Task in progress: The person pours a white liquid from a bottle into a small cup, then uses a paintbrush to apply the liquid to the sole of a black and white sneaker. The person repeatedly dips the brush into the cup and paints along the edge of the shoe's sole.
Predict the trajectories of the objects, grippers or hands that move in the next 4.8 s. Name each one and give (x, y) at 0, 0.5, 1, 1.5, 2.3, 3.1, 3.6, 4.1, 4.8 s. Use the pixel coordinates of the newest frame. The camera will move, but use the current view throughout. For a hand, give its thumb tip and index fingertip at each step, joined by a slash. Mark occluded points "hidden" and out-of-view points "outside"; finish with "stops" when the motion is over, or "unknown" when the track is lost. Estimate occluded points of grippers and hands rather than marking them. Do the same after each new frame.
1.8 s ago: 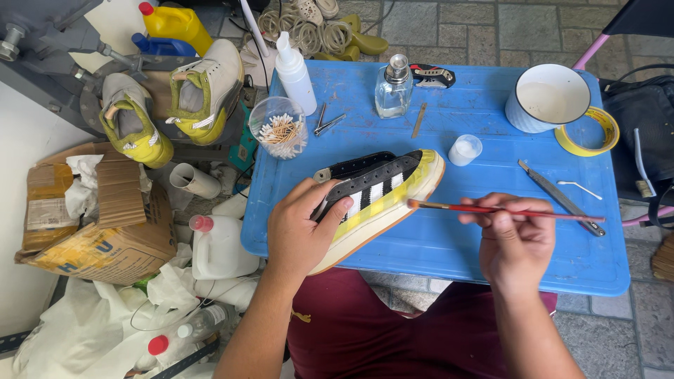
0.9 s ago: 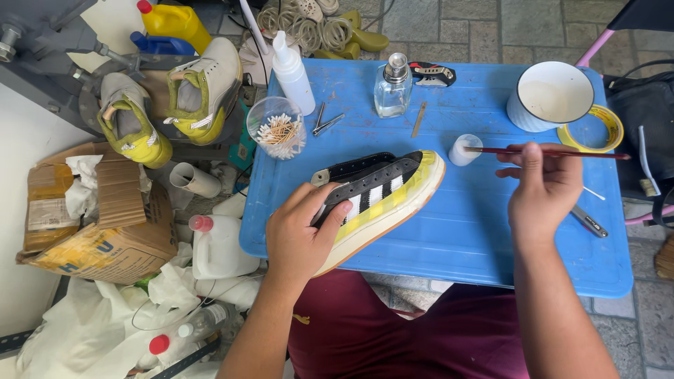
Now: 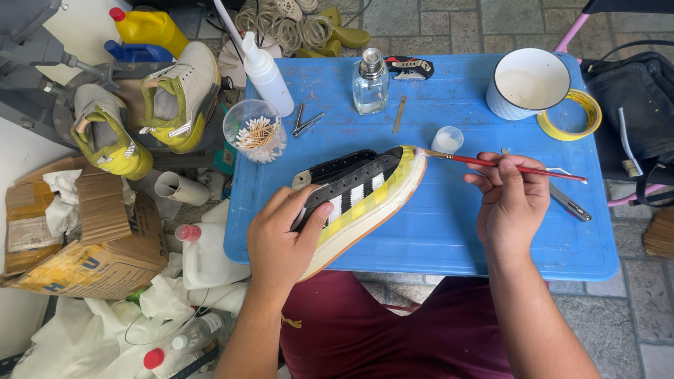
red-handled paintbrush: (501, 165) (502, 174) (520, 169) (507, 136) (486, 186) (476, 205) (466, 210) (480, 203) (483, 200)
right hand: (509, 162)/(509, 159) (514, 169)/(512, 167) (527, 164)/(527, 161) (487, 132)/(496, 138) (506, 180)/(498, 181) (483, 206)/(483, 203) (472, 210)/(473, 208) (489, 203)/(488, 201) (491, 203)/(491, 200)

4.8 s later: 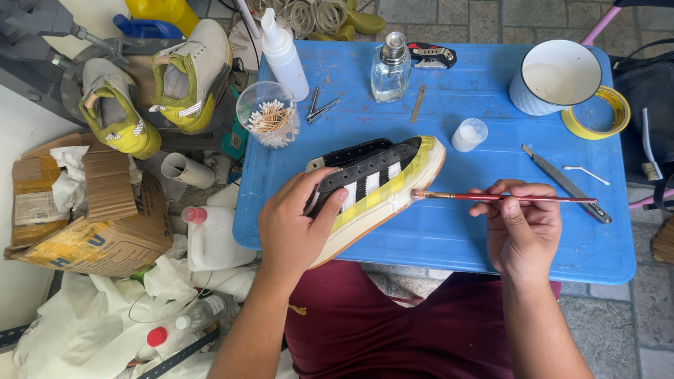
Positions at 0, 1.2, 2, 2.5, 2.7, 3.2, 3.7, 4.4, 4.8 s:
red-handled paintbrush: (504, 197) (576, 138) (566, 142) (486, 204) (488, 205) (486, 206) (486, 204) (475, 207) (470, 214)
left hand: (347, 192)/(334, 172) (348, 183)/(339, 165) (352, 184)/(336, 161) (351, 182)/(333, 158) stops
right hand: (512, 201)/(513, 198) (575, 132)/(578, 138) (593, 141)/(592, 144) (493, 205)/(497, 202) (485, 207)/(495, 202) (487, 208)/(494, 203) (487, 206)/(494, 202) (477, 209)/(484, 204) (466, 216)/(477, 209)

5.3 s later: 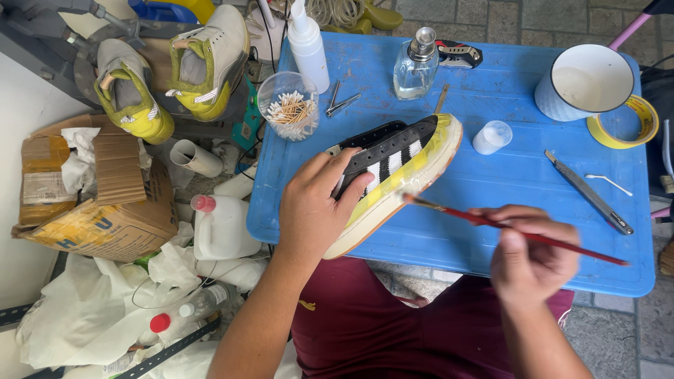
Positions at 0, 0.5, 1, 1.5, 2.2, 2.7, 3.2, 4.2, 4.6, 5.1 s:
red-handled paintbrush: (514, 230) (584, 135) (592, 136) (589, 148) (493, 208) (488, 207) (486, 206) (480, 209) (499, 213) (472, 206)
right hand: (514, 227)/(528, 223) (563, 129)/(577, 133) (587, 121)/(591, 125) (611, 137)/(603, 142) (494, 212)/(502, 202) (489, 215)/(500, 210) (490, 214)/(496, 211) (491, 215)/(495, 210) (508, 217)/(512, 213) (479, 211)/(483, 208)

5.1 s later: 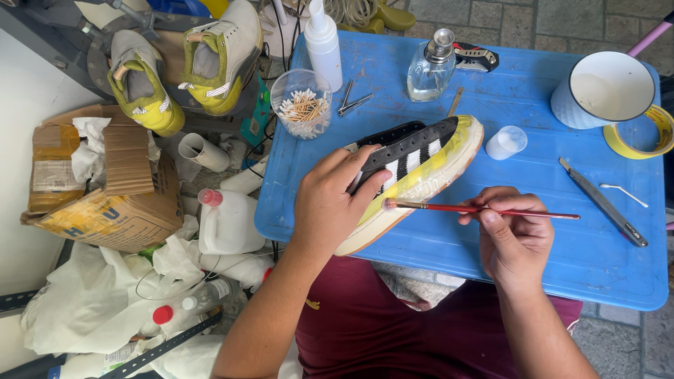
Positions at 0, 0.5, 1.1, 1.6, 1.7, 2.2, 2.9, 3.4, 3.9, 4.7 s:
red-handled paintbrush: (482, 210) (496, 213) (516, 226) (615, 155) (598, 150) (611, 147) (508, 213) (483, 231) (483, 215) (481, 224)
right hand: (489, 215)/(494, 212) (497, 220)/(503, 215) (533, 230)/(532, 226) (600, 145)/(611, 150) (581, 139)/(596, 148) (614, 135)/(612, 140) (536, 210)/(521, 219) (486, 239)/(488, 227) (497, 222)/(497, 218) (494, 231)/(494, 227)

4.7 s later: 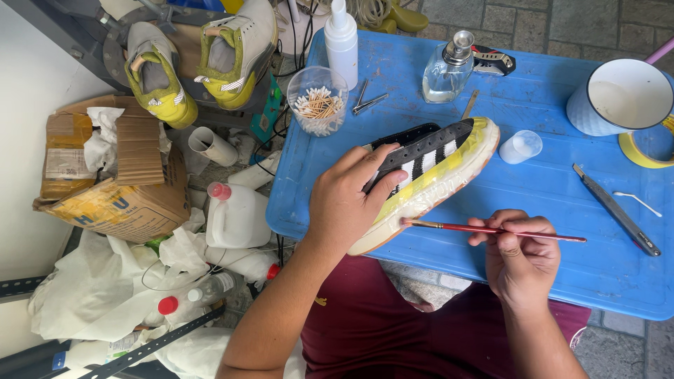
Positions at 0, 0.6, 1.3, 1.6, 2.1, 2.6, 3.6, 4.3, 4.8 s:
black sneaker with white stripes and yellow tape: (419, 178) (421, 177) (420, 179) (419, 181) (417, 175) (424, 177) (434, 174) stops
red-handled paintbrush: (494, 231) (506, 228) (493, 232) (580, 208) (618, 155) (630, 160) (532, 240) (526, 247) (515, 251)
left hand: (405, 175)/(397, 145) (406, 174)/(398, 144) (404, 183)/(396, 150) (405, 189)/(382, 180) (411, 191)/(388, 188) (412, 203)/(400, 190) (418, 205)/(413, 176) stops
right hand: (508, 238)/(507, 234) (518, 236)/(517, 232) (506, 239)/(505, 234) (608, 217)/(599, 219) (599, 144)/(615, 152) (643, 146)/(637, 153) (542, 246)/(541, 241) (542, 253)/(540, 251) (531, 259)/(531, 255)

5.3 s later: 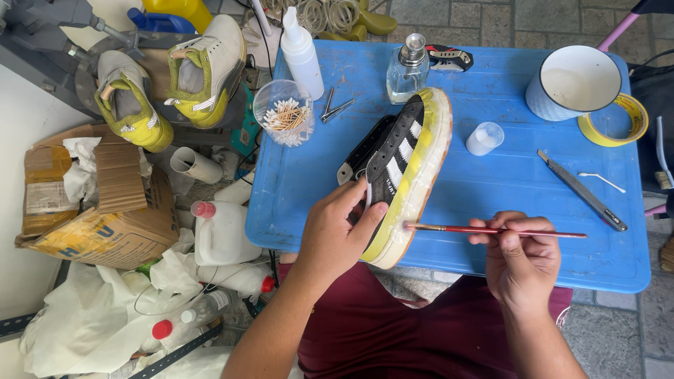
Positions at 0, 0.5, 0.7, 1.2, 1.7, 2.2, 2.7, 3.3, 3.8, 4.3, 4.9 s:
red-handled paintbrush: (495, 231) (499, 231) (498, 228) (498, 224) (500, 228) (498, 231) (590, 153) (583, 136) (547, 198) (497, 242) (493, 240)
left hand: (384, 205)/(376, 176) (382, 205)/(376, 172) (383, 205)/(375, 172) (383, 204)/(375, 172) (383, 205)/(377, 175) (383, 205)/(377, 172) (387, 215)/(383, 180) (387, 213)/(384, 176) (400, 212)/(394, 179) (394, 211)/(390, 181) (393, 210)/(390, 179)
right hand: (511, 235)/(510, 231) (516, 231)/(513, 230) (514, 230)/(513, 228) (515, 226)/(513, 224) (518, 229)/(514, 227) (516, 233)/(515, 231) (570, 142)/(588, 150) (576, 125)/(584, 129) (577, 195)/(565, 202) (510, 250)/(510, 243) (510, 245)/(510, 242)

